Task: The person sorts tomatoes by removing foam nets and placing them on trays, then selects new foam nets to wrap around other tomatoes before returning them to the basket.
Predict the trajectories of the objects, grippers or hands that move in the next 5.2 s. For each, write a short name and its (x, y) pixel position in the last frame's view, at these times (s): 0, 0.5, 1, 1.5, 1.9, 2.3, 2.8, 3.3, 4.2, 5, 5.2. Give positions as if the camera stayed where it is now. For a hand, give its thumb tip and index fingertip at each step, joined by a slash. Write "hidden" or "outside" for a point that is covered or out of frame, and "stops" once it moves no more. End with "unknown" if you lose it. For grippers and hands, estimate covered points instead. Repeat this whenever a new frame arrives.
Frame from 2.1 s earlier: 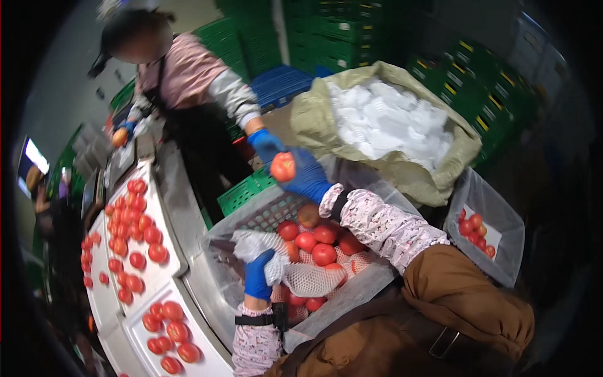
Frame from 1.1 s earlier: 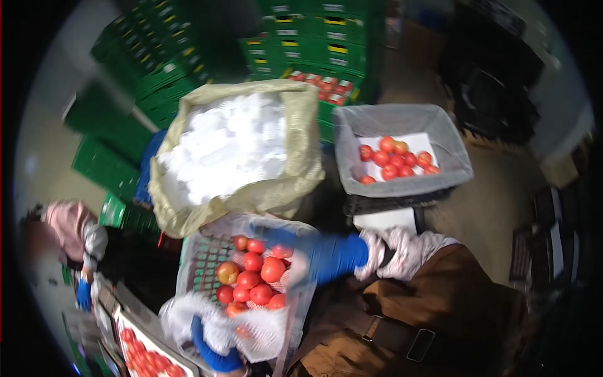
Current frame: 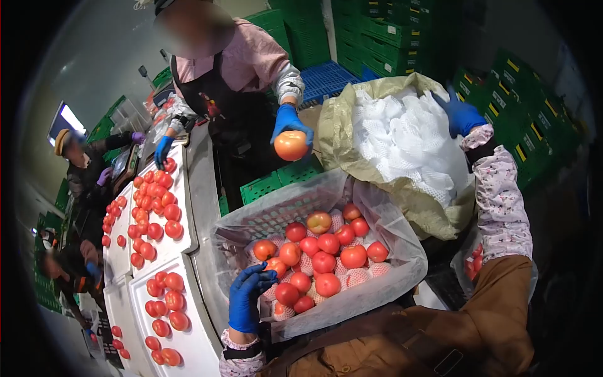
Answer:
large pale orange tomato: (291, 145) (310, 182) (290, 208) (369, 260) (444, 274) (468, 274) (483, 264) (453, 275) (427, 271) (266, 250) (243, 253)
left hand: (257, 275)/(265, 266) (295, 274)/(302, 263) (269, 206)/(289, 196) (342, 242)/(361, 235) (431, 264)/(433, 250) (440, 272)/(443, 261) (416, 260)/(419, 251) (438, 283)/(437, 253) (431, 296)/(421, 233) (293, 259)/(283, 244) (254, 256)/(259, 238)
right hand: (452, 130)/(436, 91) (319, 200)/(309, 163) (302, 231)/(285, 194) (369, 280)/(382, 237) (426, 299)/(449, 252) (453, 298)/(470, 252) (478, 276)/(478, 253) (438, 291)/(461, 260) (448, 256)/(414, 250) (394, 255)/(382, 263) (382, 261)/(378, 264)

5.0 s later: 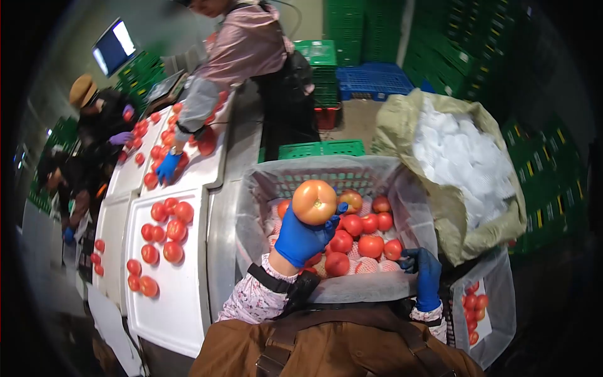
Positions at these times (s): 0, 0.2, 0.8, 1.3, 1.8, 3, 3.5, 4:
large pale orange tomato: (314, 202) (289, 197) (285, 193) (269, 187) (261, 185) hidden hidden hidden
orange-red tomato: (313, 222) (313, 222) (313, 222) (313, 222) (313, 222) (313, 222) (308, 222) (305, 207)
left hand: (336, 220)/(332, 201) (303, 202)/(309, 188) (279, 192)/(295, 183) (254, 180)/(278, 172) (247, 186)/(270, 171) (262, 189)/(269, 180) (269, 202)/(278, 195) (284, 198)/(298, 194)
right hand: (424, 249)/(408, 254) (406, 254)/(399, 257) (402, 254)/(398, 255) (401, 254)/(397, 255) (401, 253)/(397, 255) (399, 215)/(393, 209) (309, 231)/(305, 210) (305, 191)/(303, 211)

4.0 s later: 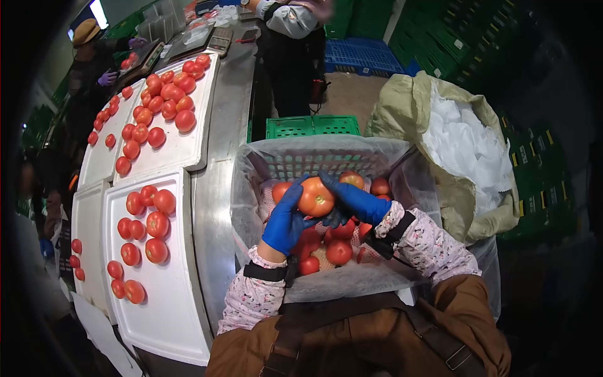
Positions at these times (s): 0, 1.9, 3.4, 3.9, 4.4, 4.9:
orange-red tomato: (316, 196) (255, 176) hidden hidden hidden hidden
yellow-topped red tomato: (351, 181) (358, 184) (313, 216) (400, 228) (491, 265) (476, 266)
left hand: (296, 187)/(309, 181) (237, 167)/(253, 164) (299, 197)/(326, 176) (379, 232)/(373, 209) (395, 236)/(397, 227) (348, 221)/(354, 217)
right hand: (322, 180)/(314, 200) (379, 177)/(351, 172) (341, 236)/(346, 213) (420, 247)/(423, 206) (498, 274)/(495, 271) (380, 231)/(381, 222)

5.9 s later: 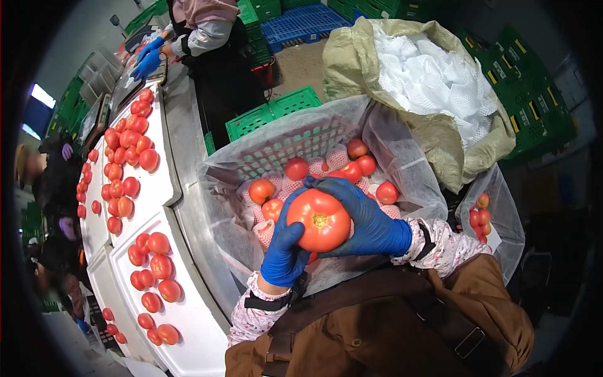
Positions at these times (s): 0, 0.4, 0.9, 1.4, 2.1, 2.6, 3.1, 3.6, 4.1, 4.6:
large red tomato: (318, 221) (332, 220) (326, 213) (338, 212) hidden hidden hidden hidden hidden hidden
red tomato: (336, 182) (336, 182) (336, 182) (336, 182) (336, 182) (334, 181) (472, 173) hidden hidden hidden
red tomato: (351, 172) (351, 172) (351, 172) (351, 172) (351, 172) (351, 172) (351, 172) (351, 172) (349, 173) (369, 171)
left hand: (298, 225)/(309, 194) (307, 218)/(320, 193) (289, 205)/(325, 193) (304, 200)/(332, 195) (354, 201)/(362, 194) (271, 222)/(285, 208) (284, 209)/(292, 199) (299, 206)/(309, 195) (267, 223)/(283, 211) (294, 212)/(303, 198)
right hand: (323, 251)/(317, 188) (329, 252)/(328, 191) (331, 249)/(331, 178) (340, 242)/(342, 179) (506, 189)/(502, 179) (336, 188)/(329, 173) (484, 182)/(474, 162) (510, 185)/(505, 179) (344, 179)/(347, 174) (381, 150)/(359, 157)

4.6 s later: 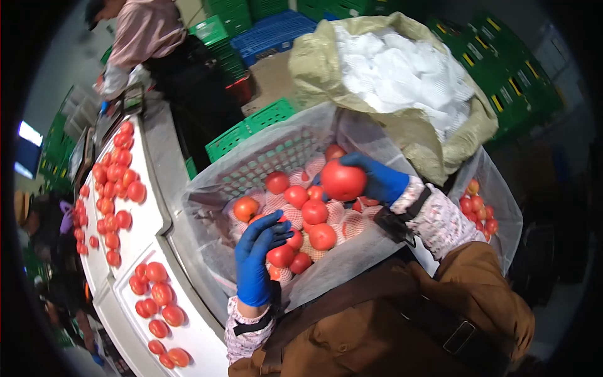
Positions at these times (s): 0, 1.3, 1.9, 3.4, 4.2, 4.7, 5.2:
red tomato: (296, 196) (296, 196) (296, 196) (296, 196) (274, 212) (232, 270) (243, 275)
left hand: (267, 233)/(275, 217) (233, 250)/(245, 234) (279, 239)/(280, 219) (309, 240)/(310, 223) (236, 269)/(236, 250) (207, 271)/(229, 247) (216, 277)/(235, 256)
right hand: (348, 159)/(328, 167) (311, 227)/(310, 212) (314, 187)/(294, 205) (398, 170)/(387, 163) (282, 204)/(269, 203) (276, 175)/(287, 169) (269, 196)/(264, 183)

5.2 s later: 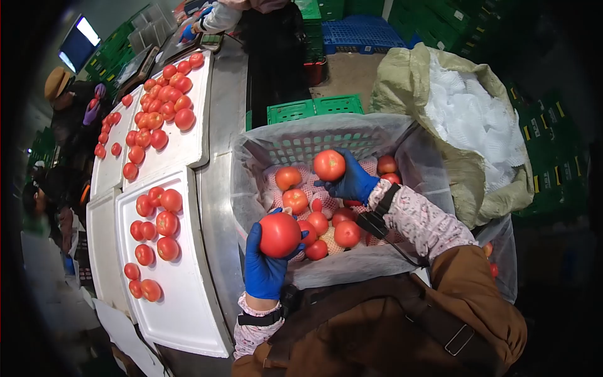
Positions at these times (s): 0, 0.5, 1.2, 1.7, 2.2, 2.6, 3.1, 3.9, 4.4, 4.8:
red tomato: (279, 235) (287, 226) (262, 240) (254, 246) (173, 146) (166, 144) stops
red tomato: (329, 165) (335, 183) (303, 202) (247, 209) (168, 140) hidden hidden hidden hidden hidden
red tomato: (360, 194) (360, 194) (360, 194) (360, 194) (360, 194) (352, 194) (342, 185) (272, 228) (269, 233) (270, 227)
orange-red tomato: (347, 234) (347, 234) (347, 234) (347, 234) (347, 234) (347, 234) (347, 234) (346, 236) (336, 205) (330, 201)
left hand: (251, 226)/(275, 214) (255, 214)/(289, 204) (274, 249)/(248, 213) (229, 211)/(268, 208) (167, 153)/(178, 140) (190, 202)/(210, 187) (244, 222)/(261, 207) (242, 212)/(279, 205) (239, 220)/(273, 212) (243, 218)/(272, 208)
right hand: (323, 175)/(321, 162) (347, 151)/(318, 168) (319, 196)/(295, 191) (259, 236)/(235, 191) (334, 178)/(326, 163) (352, 192)/(355, 185) (346, 167)/(334, 181) (352, 242)/(333, 236) (343, 176)/(315, 200) (326, 199)/(305, 188)

